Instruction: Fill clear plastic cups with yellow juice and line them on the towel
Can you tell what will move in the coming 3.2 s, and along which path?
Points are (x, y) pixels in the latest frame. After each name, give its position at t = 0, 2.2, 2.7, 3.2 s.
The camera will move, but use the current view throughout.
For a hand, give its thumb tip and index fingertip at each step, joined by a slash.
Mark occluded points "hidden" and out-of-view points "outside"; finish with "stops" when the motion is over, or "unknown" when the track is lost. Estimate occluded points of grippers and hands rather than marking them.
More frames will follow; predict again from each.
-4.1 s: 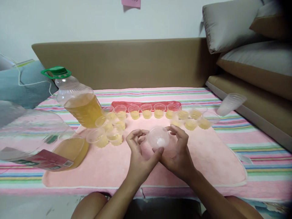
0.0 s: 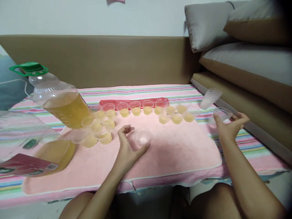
stack of clear plastic cups: (219, 117) (231, 124) stops
left hand: (148, 144)/(130, 128) outside outside outside

